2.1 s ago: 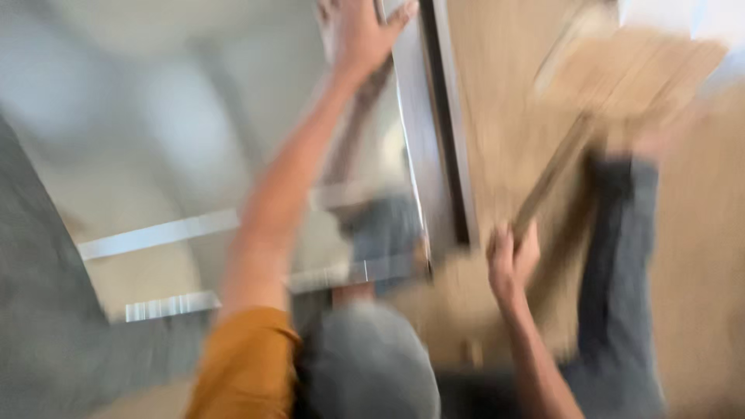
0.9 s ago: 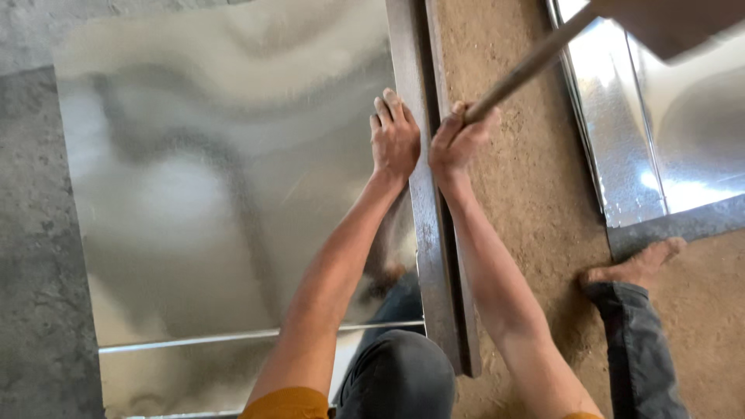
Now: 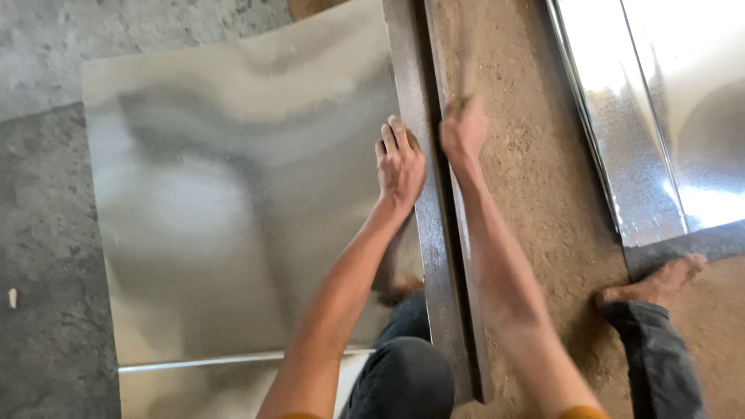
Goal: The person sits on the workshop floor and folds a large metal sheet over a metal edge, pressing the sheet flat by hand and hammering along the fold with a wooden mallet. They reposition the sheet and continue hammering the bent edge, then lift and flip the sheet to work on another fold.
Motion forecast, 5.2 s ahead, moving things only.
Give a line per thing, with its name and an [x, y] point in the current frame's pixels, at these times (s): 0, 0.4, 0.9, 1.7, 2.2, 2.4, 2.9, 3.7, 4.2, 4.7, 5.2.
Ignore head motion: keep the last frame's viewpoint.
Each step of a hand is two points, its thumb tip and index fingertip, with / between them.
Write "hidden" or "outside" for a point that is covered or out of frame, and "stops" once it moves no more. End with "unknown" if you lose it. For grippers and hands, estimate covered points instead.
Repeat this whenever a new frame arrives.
wooden mallet: [468, 41] [549, 49] [512, 87] [456, 153] [520, 151] [526, 165] [562, 144] [581, 152] [508, 114] [532, 108] [640, 137]
large shiny metal sheet: [256, 227] [255, 227] [253, 221] [252, 215] [263, 200] [267, 198] [260, 195] stops
left hand: [409, 148]/[400, 126] [416, 145]/[399, 119] [413, 178]/[387, 153] [414, 183]/[387, 156] [407, 195]/[383, 166] [407, 195]/[384, 166] [412, 186]/[381, 154] [403, 172]/[381, 134] [406, 169]/[386, 133] stops
right hand: [452, 92]/[455, 95] [504, 104]/[510, 104] [465, 145]/[473, 147] [473, 235]/[483, 238] [479, 242]/[481, 253] [467, 248]/[466, 253] [499, 233]/[504, 236] [480, 216]/[476, 222] [474, 202]/[469, 209] [467, 176]/[469, 182] [522, 214]/[534, 215]

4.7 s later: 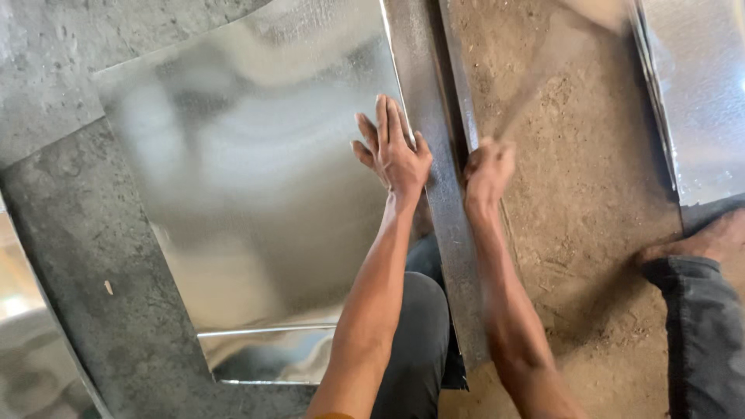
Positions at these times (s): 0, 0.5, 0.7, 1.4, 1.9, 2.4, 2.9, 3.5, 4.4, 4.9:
wooden mallet: [559, 47] [694, 83] [708, 117] [483, 26] [489, 50] outside [519, 25] [592, 29] [601, 76] outside
large shiny metal sheet: [270, 186] [273, 186] [270, 184] [272, 187] [276, 183] [279, 183] [279, 180] [278, 177] [282, 204] [277, 208]
left hand: [418, 136]/[389, 101] [419, 136]/[390, 99] [416, 134]/[390, 100] [401, 78]/[364, 32] [399, 83]/[365, 36] [396, 64]/[365, 35] [379, 57]/[364, 33] [380, 59]/[367, 37] [376, 51]/[365, 29] [406, 157]/[392, 132]
right hand: [482, 139]/[485, 144] [540, 185]/[555, 185] [531, 154]/[537, 151] [462, 127]/[458, 138] [461, 96]/[459, 100] [504, 40]/[478, 61] [486, 68]/[468, 90] [485, 112]/[466, 132] [497, 152]/[490, 177] [610, 251]/[597, 251]

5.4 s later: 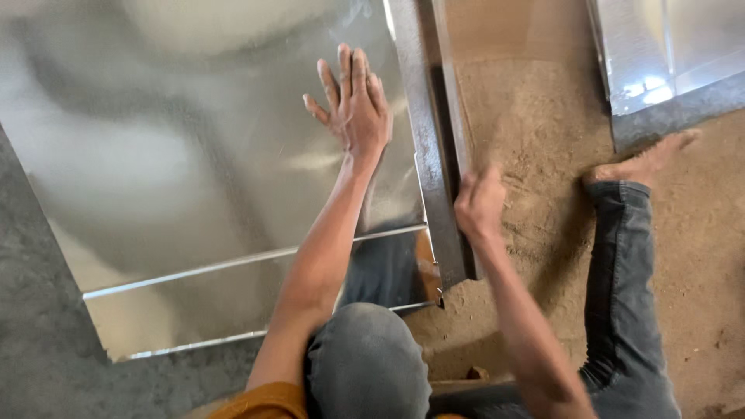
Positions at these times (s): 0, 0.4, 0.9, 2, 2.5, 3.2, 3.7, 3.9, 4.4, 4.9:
wooden mallet: [516, 64] [507, 102] [602, 187] [591, 117] [581, 59] [604, 160] [477, 53] [590, 102] [649, 239] [455, 115]
large shiny metal sheet: [215, 134] [222, 139] [230, 153] [219, 125] [222, 121] [224, 130] [215, 116] [213, 126] [208, 122] [236, 128]
left hand: [371, 81]/[357, 53] [370, 79]/[356, 52] [365, 82]/[351, 55] [372, 88]/[364, 61] [372, 88]/[365, 60] [369, 85]/[362, 55] [367, 83]/[357, 51] [364, 85]/[356, 55] [362, 96]/[353, 70] [358, 101]/[345, 74]
right hand: [472, 166]/[479, 174] [481, 209]/[483, 215] [494, 246]/[489, 253] [501, 135]/[487, 149] [495, 151]/[483, 165] [517, 173]/[502, 185] [481, 147]/[474, 151] [488, 136]/[471, 148] [595, 221]/[567, 217] [465, 186]/[464, 199]

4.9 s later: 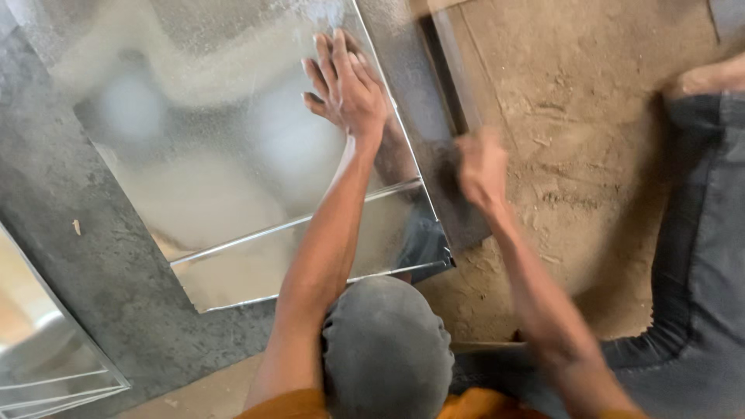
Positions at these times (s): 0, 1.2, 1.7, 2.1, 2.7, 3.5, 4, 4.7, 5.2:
wooden mallet: [460, 47] [653, 107] [584, 119] [568, 194] [487, 197] [487, 197] [487, 197] [487, 197] [543, 176]
large shiny metal sheet: [244, 111] [236, 140] [218, 122] [229, 143] [245, 115] [270, 48] [201, 114] [185, 131] [221, 157]
left hand: [354, 56]/[336, 31] [365, 50]/[342, 26] [368, 38]/[348, 14] [334, 210]/[328, 190] [303, 272]/[316, 275] [265, 216]/[283, 205] [167, 280]/[167, 278] [180, 189]/[169, 182] [406, 211]/[423, 176]
right hand: [481, 130]/[485, 145] [539, 168]/[526, 185] [524, 212]/[531, 221] [568, 236]/[576, 238] [410, 80]/[443, 88] [466, 73]/[468, 77] [462, 70]/[470, 54] [413, 130]/[419, 132] [519, 231]/[546, 238]

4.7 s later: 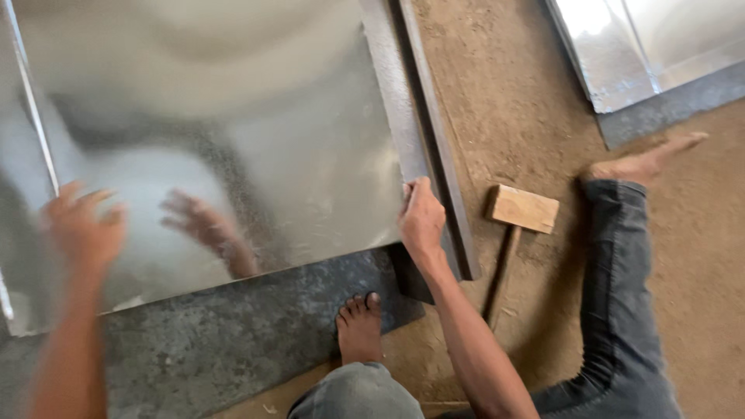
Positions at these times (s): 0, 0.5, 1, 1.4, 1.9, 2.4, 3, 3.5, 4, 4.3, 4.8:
wooden mallet: [516, 233] [521, 234] [527, 228] [510, 227] [585, 238] [576, 251] outside outside outside outside outside
large shiny metal sheet: [198, 134] [243, 160] [251, 167] [244, 170] [244, 173] [235, 176] [171, 119] [174, 122] [182, 127] [172, 128] [170, 130]
left hand: [130, 214]/[119, 204] [393, 260]/[415, 225] [385, 207]/[400, 175] [384, 193]/[391, 164] [385, 193]/[393, 162] [386, 196]/[394, 166] [365, 5]/outside [364, 15]/outside [361, 20]/outside stops
right hand: [406, 185]/[411, 187] [486, 296]/[509, 306] [495, 306]/[493, 314] [492, 328]/[496, 332] [505, 326]/[510, 324] [490, 322]/[494, 327] [441, 61]/[447, 70] outside outside outside outside

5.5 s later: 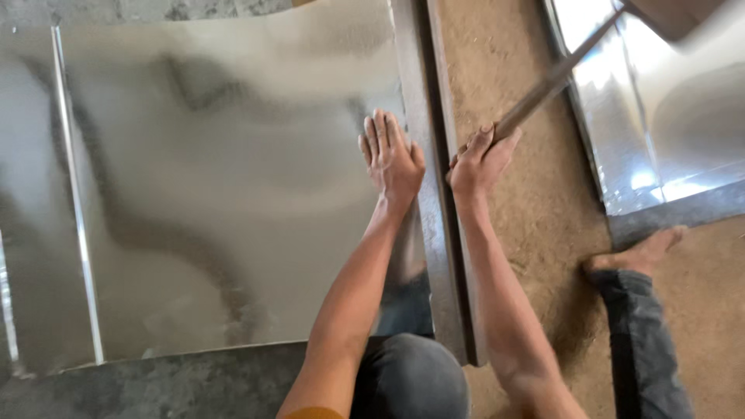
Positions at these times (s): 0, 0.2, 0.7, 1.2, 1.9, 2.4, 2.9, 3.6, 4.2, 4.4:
wooden mallet: [605, 29] [504, 57] [509, 139] [588, 177] [580, 206] [484, 143] [591, 188] [437, 108] [593, 194] [498, 95]
large shiny metal sheet: [204, 186] [208, 184] [216, 184] [228, 178] [239, 175] [229, 174] [224, 171] [226, 169] [221, 165] [220, 162]
left hand: [412, 143]/[386, 113] [416, 139]/[387, 113] [380, 135]/[380, 119] [377, 142]/[379, 124] [377, 147]/[376, 130] [384, 148]/[380, 126] [387, 147]/[383, 127] [404, 143]/[377, 105] [403, 118]/[373, 74] [401, 120]/[374, 73]
right hand: [485, 125]/[488, 128] [474, 156]/[479, 159] [472, 233]/[483, 237] [508, 269]/[513, 270] [486, 261]/[475, 271] [473, 223]/[469, 230] [495, 211]/[479, 223] [481, 184]/[475, 189] [527, 182]/[509, 188] [460, 179]/[459, 181]

